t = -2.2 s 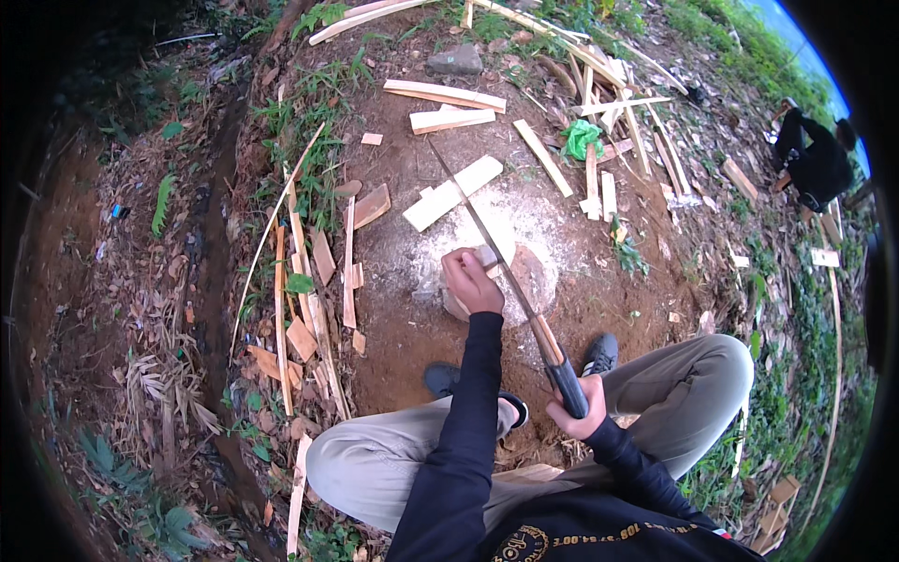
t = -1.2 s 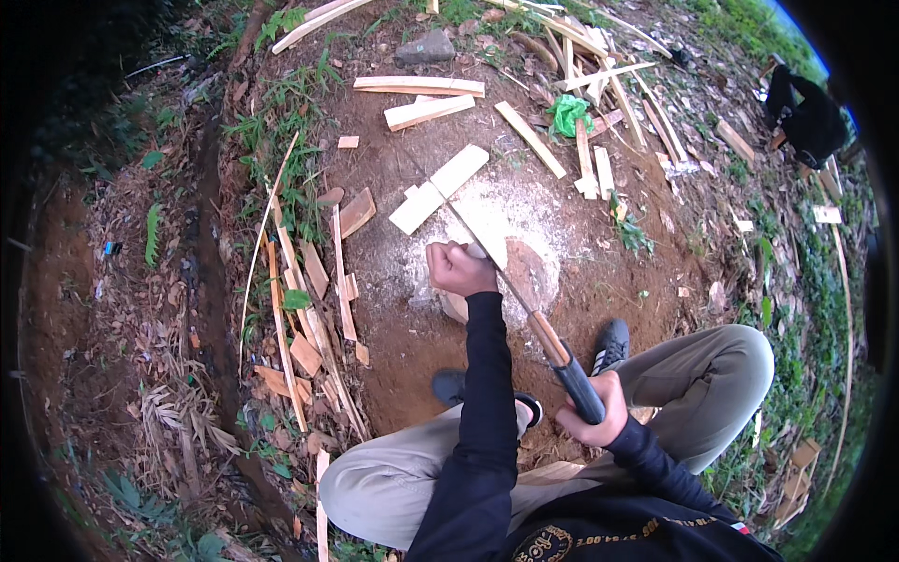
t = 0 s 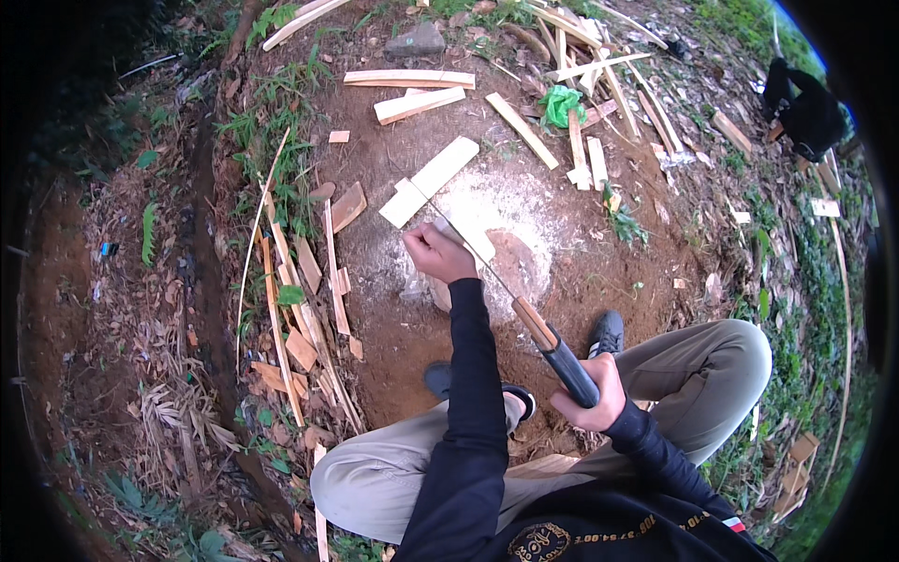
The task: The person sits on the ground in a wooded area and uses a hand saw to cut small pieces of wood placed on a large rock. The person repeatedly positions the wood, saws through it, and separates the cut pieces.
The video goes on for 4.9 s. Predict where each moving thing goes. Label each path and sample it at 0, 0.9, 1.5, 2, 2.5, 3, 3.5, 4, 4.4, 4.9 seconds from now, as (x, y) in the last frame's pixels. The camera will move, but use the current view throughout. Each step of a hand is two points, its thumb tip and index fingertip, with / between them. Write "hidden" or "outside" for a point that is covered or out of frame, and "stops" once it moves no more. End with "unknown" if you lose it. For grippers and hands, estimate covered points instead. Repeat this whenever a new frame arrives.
hand saw with black and wood handle: (507, 289) (497, 273) (488, 274) (513, 304) (493, 269) (467, 245) (490, 271) (459, 239) (477, 254) (467, 241)
pale wood block: (464, 232) (464, 231) (458, 231) (461, 232) (456, 225) (458, 222) (450, 224) (442, 213) stops
left hand: (426, 226)/(432, 235) (421, 218)/(423, 219) (432, 228)/(425, 215) (434, 230)/(424, 216) (443, 231)/(429, 218) (445, 229)/(433, 215) (445, 227)/(432, 215) (430, 219)/(416, 207) stops
right hand: (558, 397)/(572, 398) (544, 369)/(561, 371) (534, 368)/(552, 370) (551, 392)/(571, 392) (544, 357)/(561, 353) (534, 321)/(549, 318) (565, 368)/(581, 366) (509, 312)/(525, 312) (536, 339)/(551, 342) (536, 326)/(553, 326)

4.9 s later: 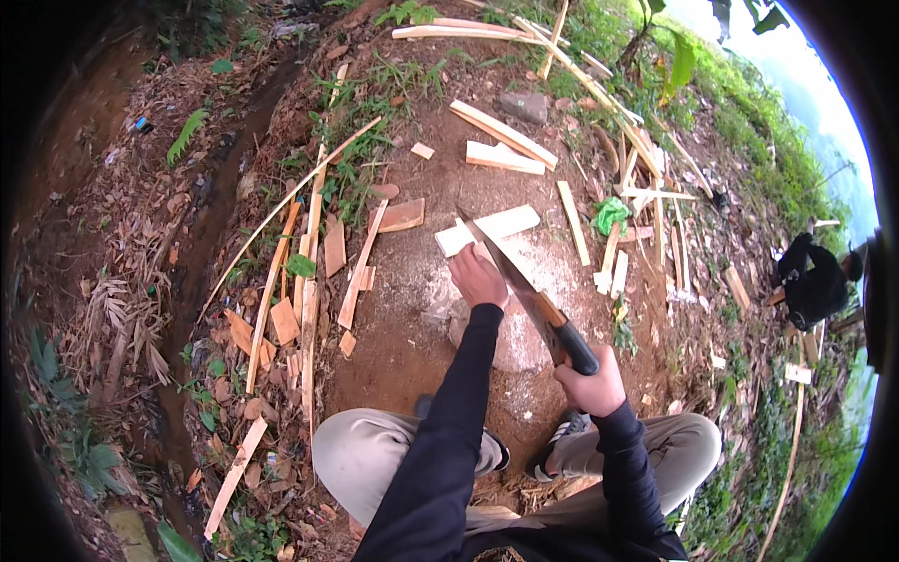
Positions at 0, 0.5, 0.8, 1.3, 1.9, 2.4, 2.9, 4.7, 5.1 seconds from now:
hand saw with black and wood handle: (530, 292) (544, 320) (530, 305) (540, 346) (522, 314) (526, 344) (538, 359) (596, 282) (648, 265)
pale wood block: (493, 257) (505, 272) (502, 273) (498, 276) (502, 275) (496, 279) (502, 283) (498, 292) (502, 274)
left hand: (480, 259)/(470, 244) (492, 271)/(485, 255) (485, 273)/(478, 258) (484, 272)/(476, 257) (483, 270)/(476, 256) (481, 270)/(475, 256) (483, 273)/(476, 258) (487, 277)/(467, 254) (486, 260)/(480, 241)
right hand: (559, 379)/(571, 383) (564, 410)/(574, 418) (546, 395)/(557, 398) (562, 432)/(576, 436) (535, 399)/(546, 407) (538, 426)/(551, 435) (546, 445)/(559, 450) (607, 341)/(611, 353) (639, 313)/(655, 324)

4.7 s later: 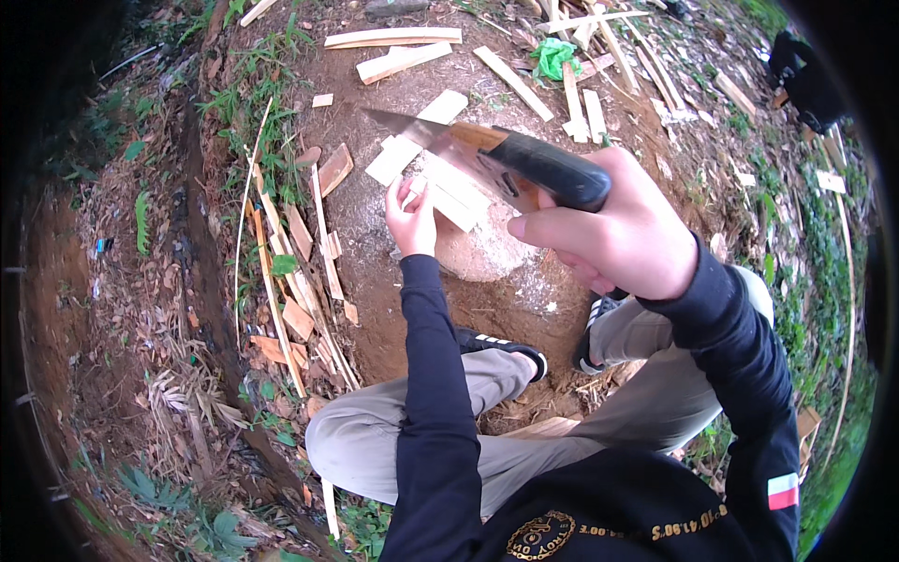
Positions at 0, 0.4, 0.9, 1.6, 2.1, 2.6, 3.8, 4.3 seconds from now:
hand saw with black and wood handle: (478, 152) (544, 90) (506, 107) (447, 89) (468, 65) (482, 67) (493, 72) (482, 88)
pale wood block: (452, 194) (441, 176) (441, 166) (427, 129) (431, 138) (425, 131) (422, 149) (395, 155)
left hand: (430, 185)/(401, 174) (411, 172)/(400, 156) (421, 176)/(414, 165) (433, 168)/(438, 146) (479, 152)/(437, 136) (472, 149)/(429, 133) (403, 164)/(430, 145) (401, 171)/(434, 133)
right hand: (530, 228)/(554, 239) (567, 166)/(603, 174) (544, 169)/(572, 181) (485, 131)/(510, 145) (494, 115)/(530, 146) (510, 119)/(545, 152) (520, 120)/(560, 153) (511, 127)/(548, 159)

